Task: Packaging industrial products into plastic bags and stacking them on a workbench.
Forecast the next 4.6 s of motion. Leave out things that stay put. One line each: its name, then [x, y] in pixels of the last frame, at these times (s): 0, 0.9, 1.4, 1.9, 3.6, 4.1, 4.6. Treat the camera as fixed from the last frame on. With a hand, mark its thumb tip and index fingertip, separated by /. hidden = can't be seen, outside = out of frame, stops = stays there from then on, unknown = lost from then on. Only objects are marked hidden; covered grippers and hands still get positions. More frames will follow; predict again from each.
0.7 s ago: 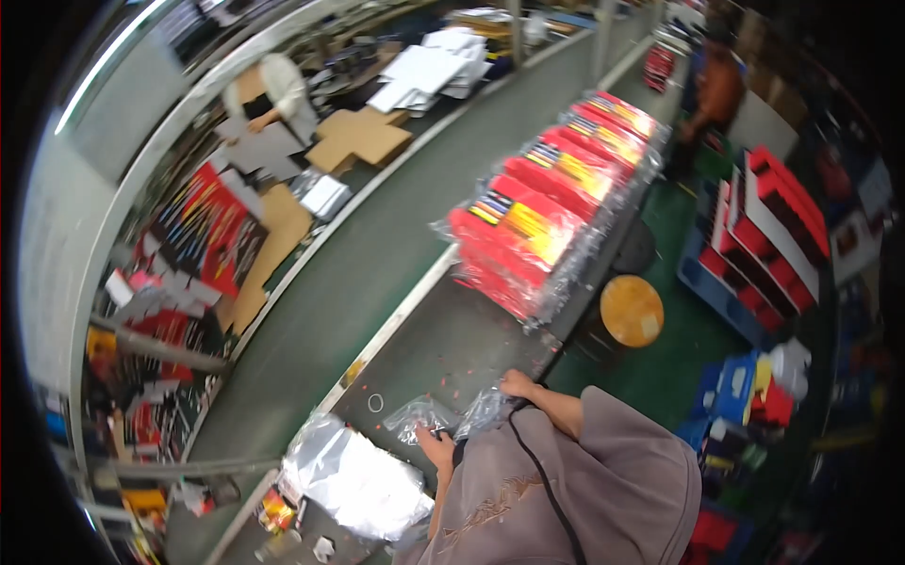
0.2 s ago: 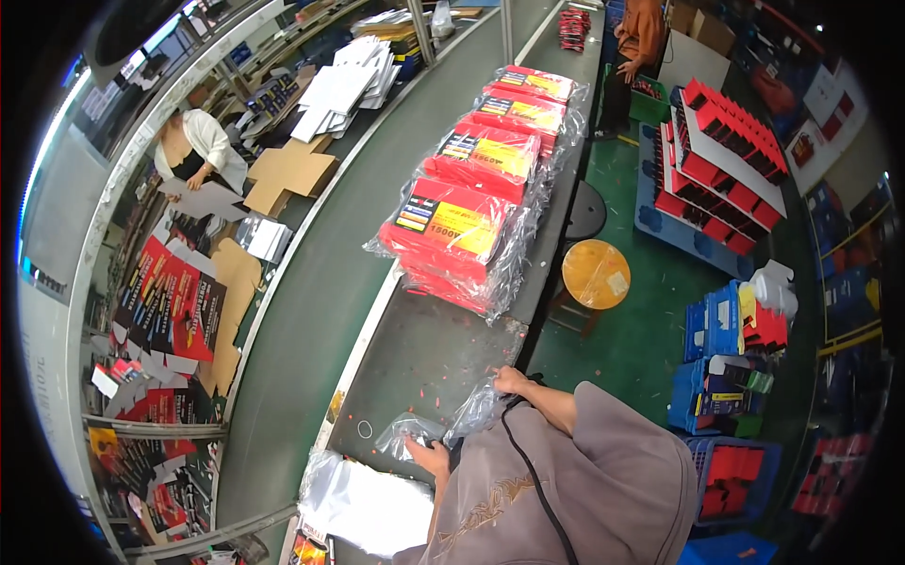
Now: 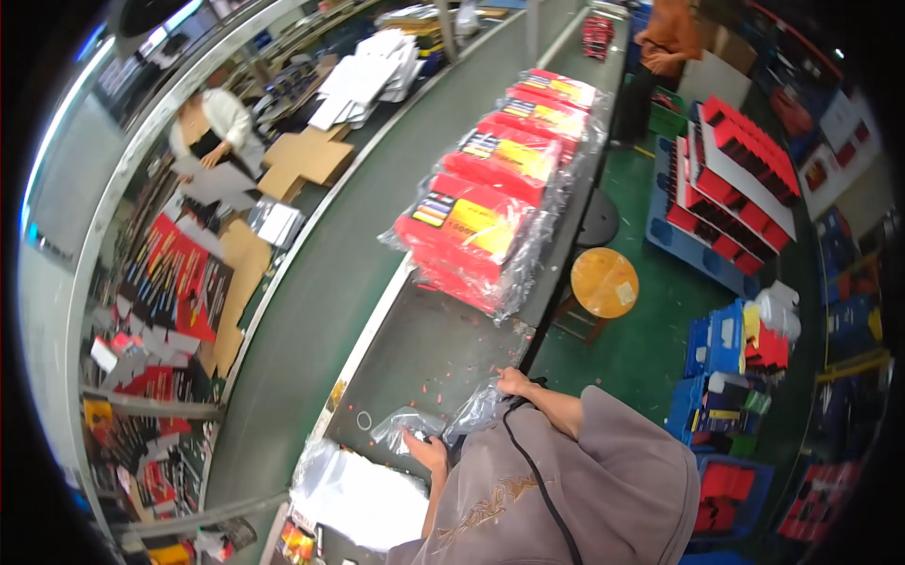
crumpled clear plastic bag: [404, 428] [420, 442] [423, 456] [415, 451] [411, 431] [419, 427] [422, 423]
clear plastic bag: [475, 410] [473, 392] [473, 410] [471, 404] [458, 393] [468, 384] [480, 383]
left hand: [430, 437]/[405, 428] [444, 439]/[417, 442] [444, 452]/[424, 453] [440, 445]/[416, 448] [441, 422]/[432, 419] [447, 427]/[436, 424] [441, 428]/[438, 427]
right hand: [500, 381]/[500, 381] [471, 357]/[479, 358] [480, 379]/[480, 383] [483, 374]/[487, 381] [436, 396]/[443, 393] [475, 350]/[482, 348] [492, 357]/[500, 358]

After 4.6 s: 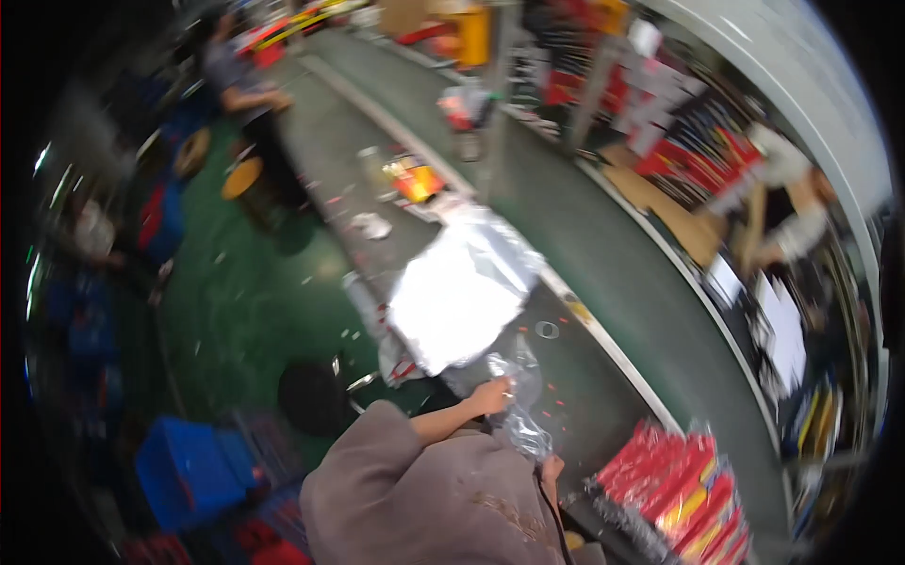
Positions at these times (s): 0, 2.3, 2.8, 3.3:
crumpled clear plastic bag: [515, 377] [561, 389] [492, 363] [503, 367]
clear plastic bag: [527, 435] [512, 429] [485, 463] outside
left hand: [506, 397]/[507, 392] [583, 334]/[598, 324] [493, 383]/[501, 363] [503, 380]/[513, 366]
right hand: [549, 454]/[545, 460] [541, 461]/[536, 460] [499, 498]/[496, 499] outside

